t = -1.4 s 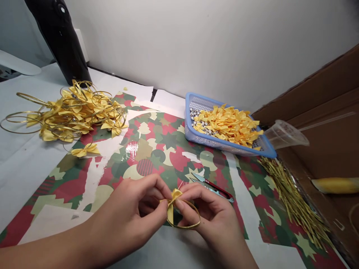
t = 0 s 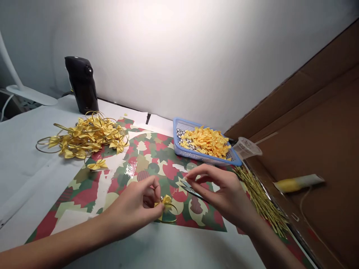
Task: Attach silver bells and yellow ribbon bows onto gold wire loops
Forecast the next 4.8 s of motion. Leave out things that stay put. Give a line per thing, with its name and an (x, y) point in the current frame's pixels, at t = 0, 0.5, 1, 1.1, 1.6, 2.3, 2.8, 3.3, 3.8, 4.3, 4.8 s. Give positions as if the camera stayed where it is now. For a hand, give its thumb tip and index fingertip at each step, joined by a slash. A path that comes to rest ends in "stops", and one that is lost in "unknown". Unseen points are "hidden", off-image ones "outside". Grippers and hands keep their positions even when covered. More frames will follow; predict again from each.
yellow ribbon bow with gold loop and bell: (167, 204) (161, 206) (166, 198) (167, 196) (164, 183) (169, 185) stops
left hand: (165, 206)/(157, 201) (164, 208)/(155, 202) (167, 196)/(155, 196) (166, 194)/(154, 195) (167, 181)/(151, 182) (169, 184)/(168, 183) (168, 185)/(168, 183) (169, 185)/(169, 184) (170, 189)/(170, 186) stops
right hand: (188, 180)/(186, 182) (168, 201)/(170, 204) (165, 213)/(165, 199) (163, 210)/(163, 205) (187, 209)/(183, 213) (184, 188)/(186, 189) (181, 188)/(183, 188) (180, 186)/(183, 189) (181, 183)/(183, 190) (181, 184)/(183, 191) (180, 186)/(180, 192)

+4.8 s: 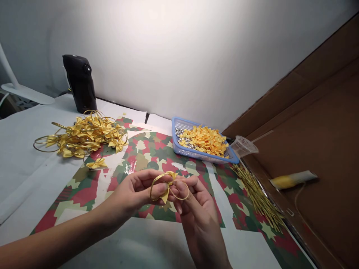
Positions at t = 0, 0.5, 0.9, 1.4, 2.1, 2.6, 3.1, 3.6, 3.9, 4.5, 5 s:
yellow ribbon bow with gold loop and bell: (169, 184) (168, 182) (168, 182) (167, 182) (165, 186) (148, 173) (149, 180) (154, 180) (155, 179) (155, 182) (155, 184)
left hand: (169, 186)/(170, 184) (168, 185)/(168, 182) (169, 184)/(170, 182) (167, 183)/(169, 178) (168, 187)/(168, 182) (153, 173)/(148, 173) (153, 174)/(140, 174) (158, 173)/(141, 176) (158, 175)/(142, 179) (159, 179)/(143, 181) (158, 183)/(143, 181)
right hand: (180, 182)/(180, 188) (175, 181)/(175, 186) (175, 182)/(176, 186) (177, 185)/(172, 188) (173, 189)/(172, 191) (155, 172)/(152, 172) (147, 170)/(150, 177) (152, 165)/(151, 172) (154, 163)/(153, 170) (162, 151)/(162, 156) (165, 152)/(165, 155)

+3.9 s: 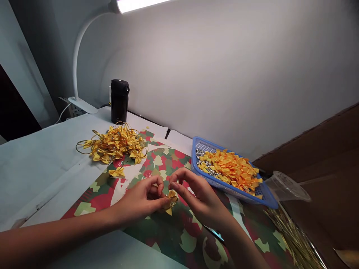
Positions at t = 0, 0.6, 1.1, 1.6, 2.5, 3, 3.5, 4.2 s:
left hand: (176, 197)/(158, 195) (176, 201)/(158, 198) (174, 205)/(159, 198) (171, 202)/(159, 201) (171, 208)/(161, 208) (166, 208)/(162, 212) (166, 211)/(166, 217) (172, 204)/(164, 207)
right hand: (173, 183)/(172, 190) (183, 172)/(182, 178) (187, 174)/(186, 176) (177, 205)/(182, 210) (189, 185)/(178, 187) (202, 229)/(199, 243) (205, 219)/(196, 225) (175, 193)/(174, 200)

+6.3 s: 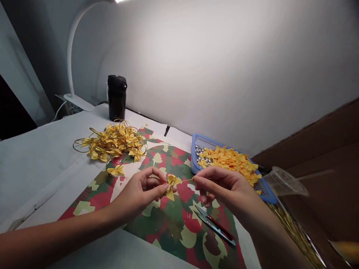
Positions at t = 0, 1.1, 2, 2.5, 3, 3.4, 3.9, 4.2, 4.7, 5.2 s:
yellow ribbon bow with gold loop and bell: (171, 185) (174, 201) (179, 206) (176, 195) (173, 189) (172, 187) (173, 188) (173, 188) (173, 187) (172, 184)
left hand: (171, 185)/(161, 186) (166, 203)/(164, 207) (167, 212)/(164, 226) (175, 196)/(168, 197) (182, 196)/(167, 191) (177, 193)/(167, 189) (176, 188)/(168, 189) (178, 188)/(167, 190) (177, 190)/(167, 189) (177, 189)/(169, 187)
right hand: (194, 177)/(194, 185) (187, 217)/(190, 241) (201, 237)/(214, 258) (200, 223)/(210, 240) (184, 184)/(187, 191) (179, 184)/(183, 188) stops

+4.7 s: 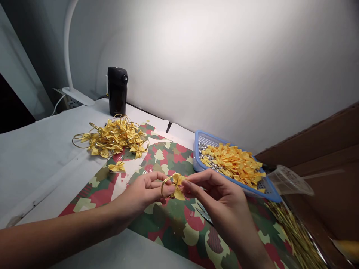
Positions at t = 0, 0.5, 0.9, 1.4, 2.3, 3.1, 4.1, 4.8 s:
left hand: (181, 188)/(169, 187) (180, 187)/(171, 185) (179, 188)/(169, 181) (179, 188)/(169, 181) (180, 186)/(169, 181) (180, 192)/(170, 185) (182, 197)/(170, 188) (181, 188)/(169, 187)
right hand: (185, 180)/(186, 185) (185, 181)/(187, 186) (184, 183)/(187, 191) (187, 185)/(189, 194) (187, 187)/(190, 196) (186, 190)/(190, 197) (190, 189)/(190, 195) (190, 189)/(191, 197)

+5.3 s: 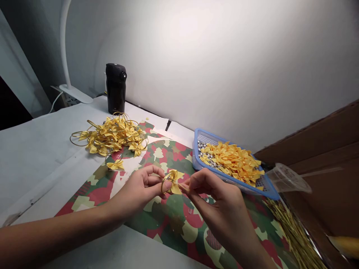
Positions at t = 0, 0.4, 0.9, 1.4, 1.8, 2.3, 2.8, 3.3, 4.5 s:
left hand: (180, 189)/(164, 180) (180, 182)/(163, 180) (175, 189)/(155, 181) (172, 186)/(153, 179) (173, 186)/(155, 180) (173, 181)/(160, 184) (173, 181)/(160, 183) (174, 185)/(160, 184) (172, 181)/(152, 178)
right hand: (187, 185)/(192, 195) (187, 184)/(193, 195) (185, 186)/(179, 193) (183, 183)/(178, 189) stops

